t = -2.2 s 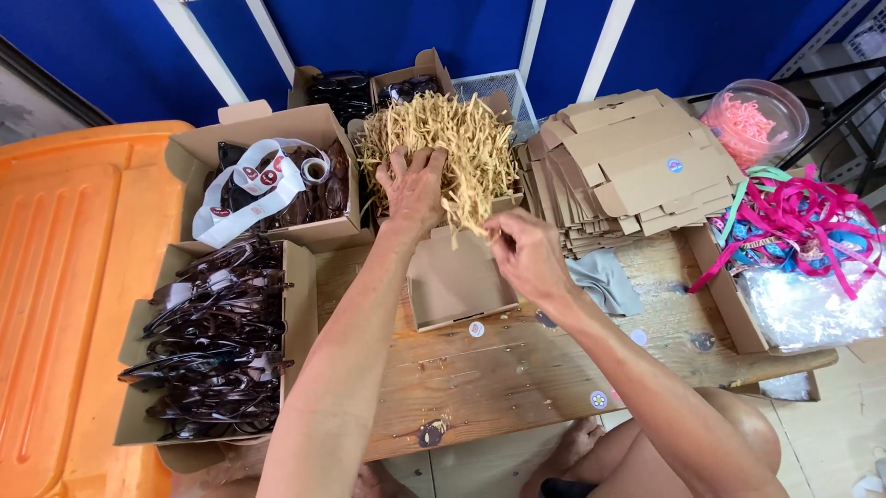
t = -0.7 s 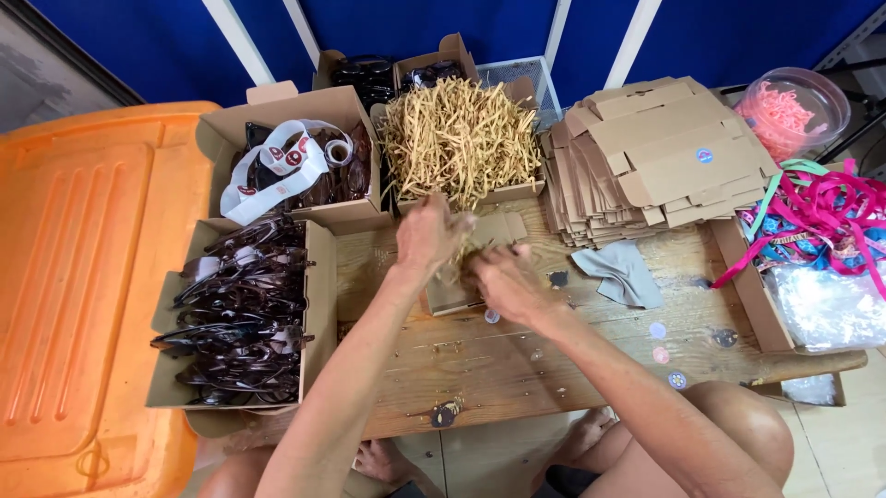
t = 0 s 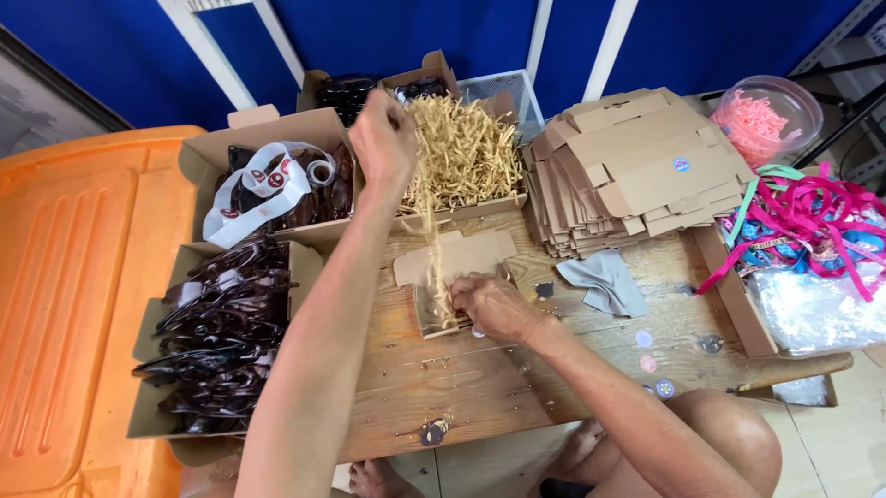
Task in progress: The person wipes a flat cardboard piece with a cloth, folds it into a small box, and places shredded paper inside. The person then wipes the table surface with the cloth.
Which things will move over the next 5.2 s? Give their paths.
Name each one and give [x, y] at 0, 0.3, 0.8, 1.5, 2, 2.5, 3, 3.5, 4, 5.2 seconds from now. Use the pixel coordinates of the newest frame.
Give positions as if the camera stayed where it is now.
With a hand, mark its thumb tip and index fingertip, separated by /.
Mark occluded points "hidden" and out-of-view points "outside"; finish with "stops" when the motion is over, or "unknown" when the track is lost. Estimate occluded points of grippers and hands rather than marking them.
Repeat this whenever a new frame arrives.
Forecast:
handful of tan shredded paper: [444, 295] [440, 291] [439, 296] [442, 298] [448, 300] [464, 312] [467, 307] [465, 306] [461, 314] [453, 318]
left hand: [397, 127]/[404, 119] [429, 152]/[444, 137] [418, 186]/[396, 179] [415, 120]/[414, 116] [420, 174]/[418, 147] [459, 334]/[448, 311] [456, 334]/[450, 298] [440, 330]/[443, 322] [431, 323]/[436, 325] [448, 330]/[429, 328]
right hand: [474, 301]/[460, 311] [464, 306]/[459, 309] [445, 315]/[457, 307] [444, 327]/[457, 316] [461, 300]/[468, 288] [488, 314]/[489, 311] [505, 337]/[509, 314] [489, 297]/[489, 300] [484, 317]/[488, 314] [469, 324]/[485, 324]

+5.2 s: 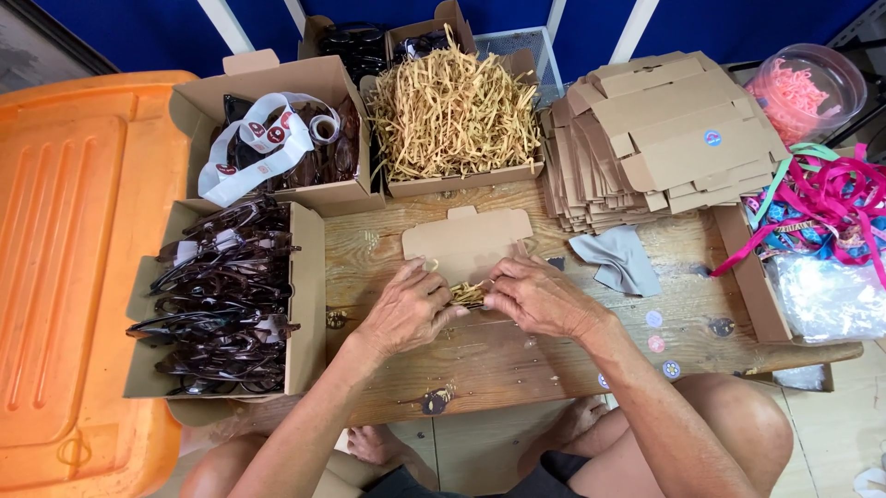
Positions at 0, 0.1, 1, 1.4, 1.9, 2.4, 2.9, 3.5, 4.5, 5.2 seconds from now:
handful of tan shredded paper: [468, 293] [471, 295] [480, 292] [468, 291] [471, 292] [474, 302] [470, 305] [475, 303] [492, 297] [486, 295]
left hand: [462, 306]/[442, 303] [461, 305]/[440, 304] [450, 308]/[450, 297] [432, 276]/[443, 258] [466, 329]/[464, 290] [462, 320]/[460, 313] [454, 318]/[461, 314] [454, 319]/[457, 315] [451, 318]/[464, 308] [446, 317]/[468, 309]
right hand: [485, 301]/[501, 301] [492, 309]/[500, 305] [508, 280]/[507, 276] [505, 316]/[507, 302] [490, 317]/[491, 296] [492, 318]/[497, 308] [492, 317]/[457, 282] [493, 321]/[501, 306] [525, 313]/[523, 283] [510, 288]/[507, 279]

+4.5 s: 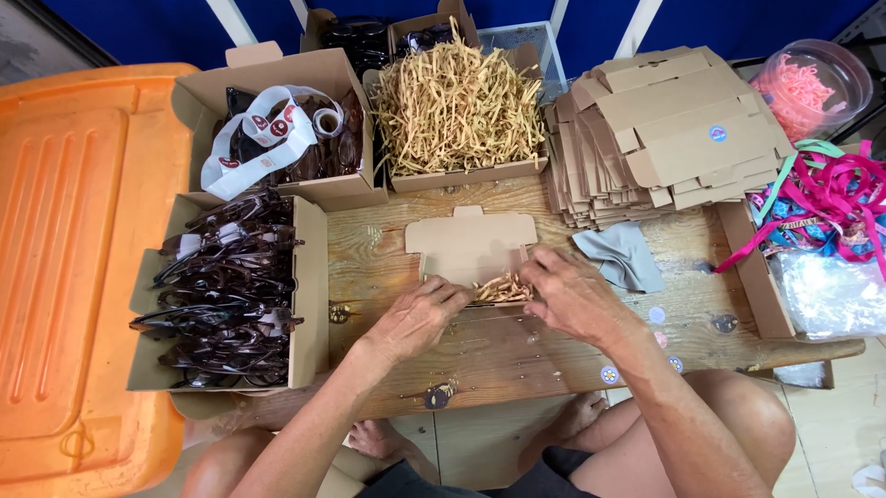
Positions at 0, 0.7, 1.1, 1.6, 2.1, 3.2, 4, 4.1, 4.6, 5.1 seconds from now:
handful of tan shredded paper: [494, 290] [488, 288] [484, 296] [483, 297] [481, 295] stops
left hand: [453, 311]/[467, 302] [448, 310]/[471, 303] [450, 310]/[467, 306] [453, 309]/[469, 301] [459, 311]/[469, 299] [438, 293]/[453, 286] [454, 319]/[451, 305] [454, 320]/[453, 294] [457, 317]/[453, 308] [454, 315]/[452, 305]
right hand: [528, 307]/[525, 277] [513, 281]/[509, 273] [510, 304]/[508, 303] [500, 310]/[507, 304] [500, 306]/[506, 302] [506, 297]/[505, 277] [504, 315]/[509, 300] [504, 315]/[511, 306] [504, 312]/[511, 308] [505, 308]/[497, 293]

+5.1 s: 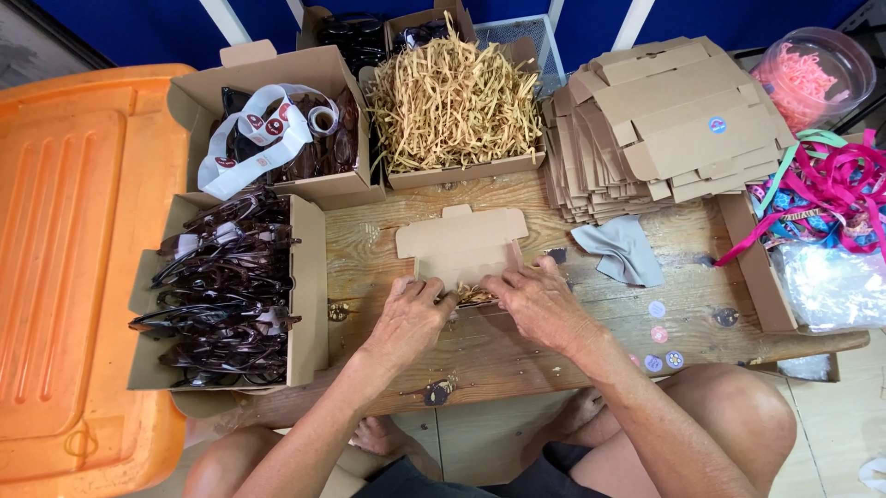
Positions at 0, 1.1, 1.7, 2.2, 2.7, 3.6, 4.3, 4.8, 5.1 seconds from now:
handful of tan shredded paper: [472, 295] [451, 299] [473, 296] [458, 301] [466, 298] [456, 301] [480, 292] [489, 297] [481, 300]
left hand: [451, 312]/[449, 302] [442, 318]/[437, 305] [444, 316]/[446, 302] [443, 314]/[444, 307] [437, 313]/[454, 302] [435, 299]/[444, 305] [460, 321]/[460, 305] [452, 316]/[455, 298] [446, 313]/[444, 306]
right hand: [502, 304]/[494, 290] [477, 313]/[463, 297] [498, 314]/[501, 297] [483, 313]/[464, 284] [490, 309]/[492, 303] [490, 309]/[488, 302] [506, 321]/[509, 305] [500, 315]/[500, 292] [500, 311]/[507, 304]

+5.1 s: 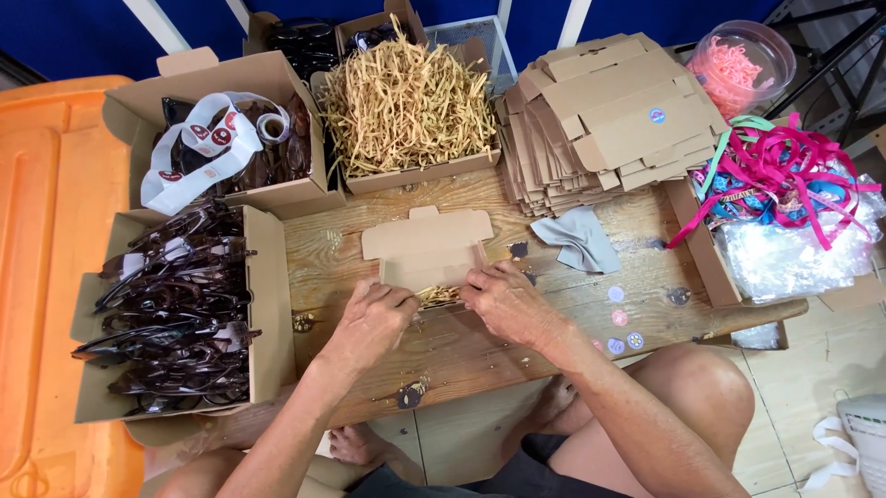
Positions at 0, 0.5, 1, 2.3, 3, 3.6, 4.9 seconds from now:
small open cardboard box: [432, 260] [433, 261] [437, 258] [452, 251] stops
handful of tan shredded paper: [439, 295] [440, 296] [451, 274] stops
grey cloth: [577, 239] [577, 239] [577, 239] [577, 239] [577, 239] [577, 239] [563, 218]
cardboard tray of ribbons and plastic bags: [773, 214] [773, 214] [773, 214] [748, 273] [719, 260] [712, 264] [712, 264]
left hand: [414, 314]/[412, 308] [413, 312]/[416, 307] [416, 310]/[417, 304] [518, 299]/[531, 264] [551, 273]/[543, 226] [574, 184]/[554, 144] [433, 306]/[425, 295]
right hand: [468, 309]/[474, 302] [468, 303]/[477, 300] [545, 245]/[554, 237] [668, 318]/[668, 316] [628, 289]/[648, 293] [690, 94]/[715, 112] [551, 231]/[558, 231]

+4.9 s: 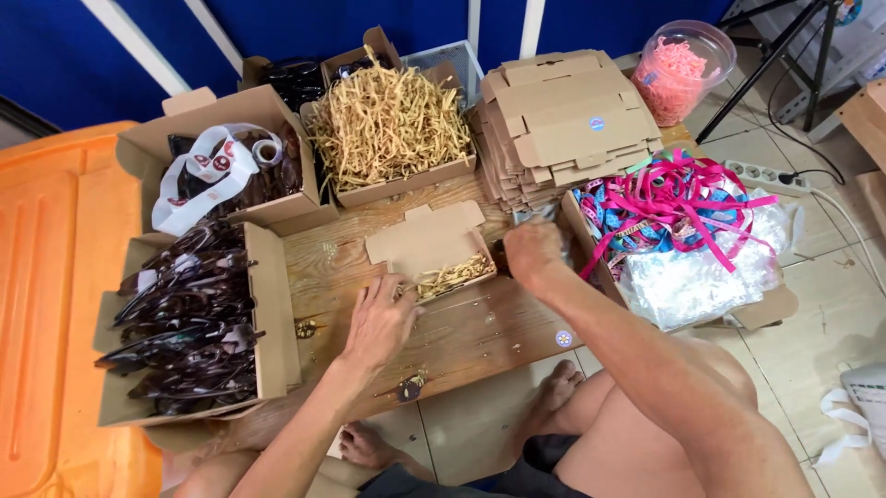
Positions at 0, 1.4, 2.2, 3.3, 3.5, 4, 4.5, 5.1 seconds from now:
grey cloth: [536, 221] [496, 300] [463, 308] [466, 304] [477, 304] [493, 297] [514, 262] [526, 257]
left hand: [420, 311]/[413, 301] [408, 316]/[396, 272] [418, 313]/[395, 273] [417, 305]/[398, 269] [417, 304]/[397, 271] [419, 304]/[394, 267] stops
right hand: [529, 236]/[536, 236] [486, 278]/[489, 251] [485, 304]/[486, 297] [476, 304]/[458, 297] [485, 301]/[478, 293] [500, 300]/[490, 290] [505, 282]/[505, 258] [519, 288]/[511, 267]

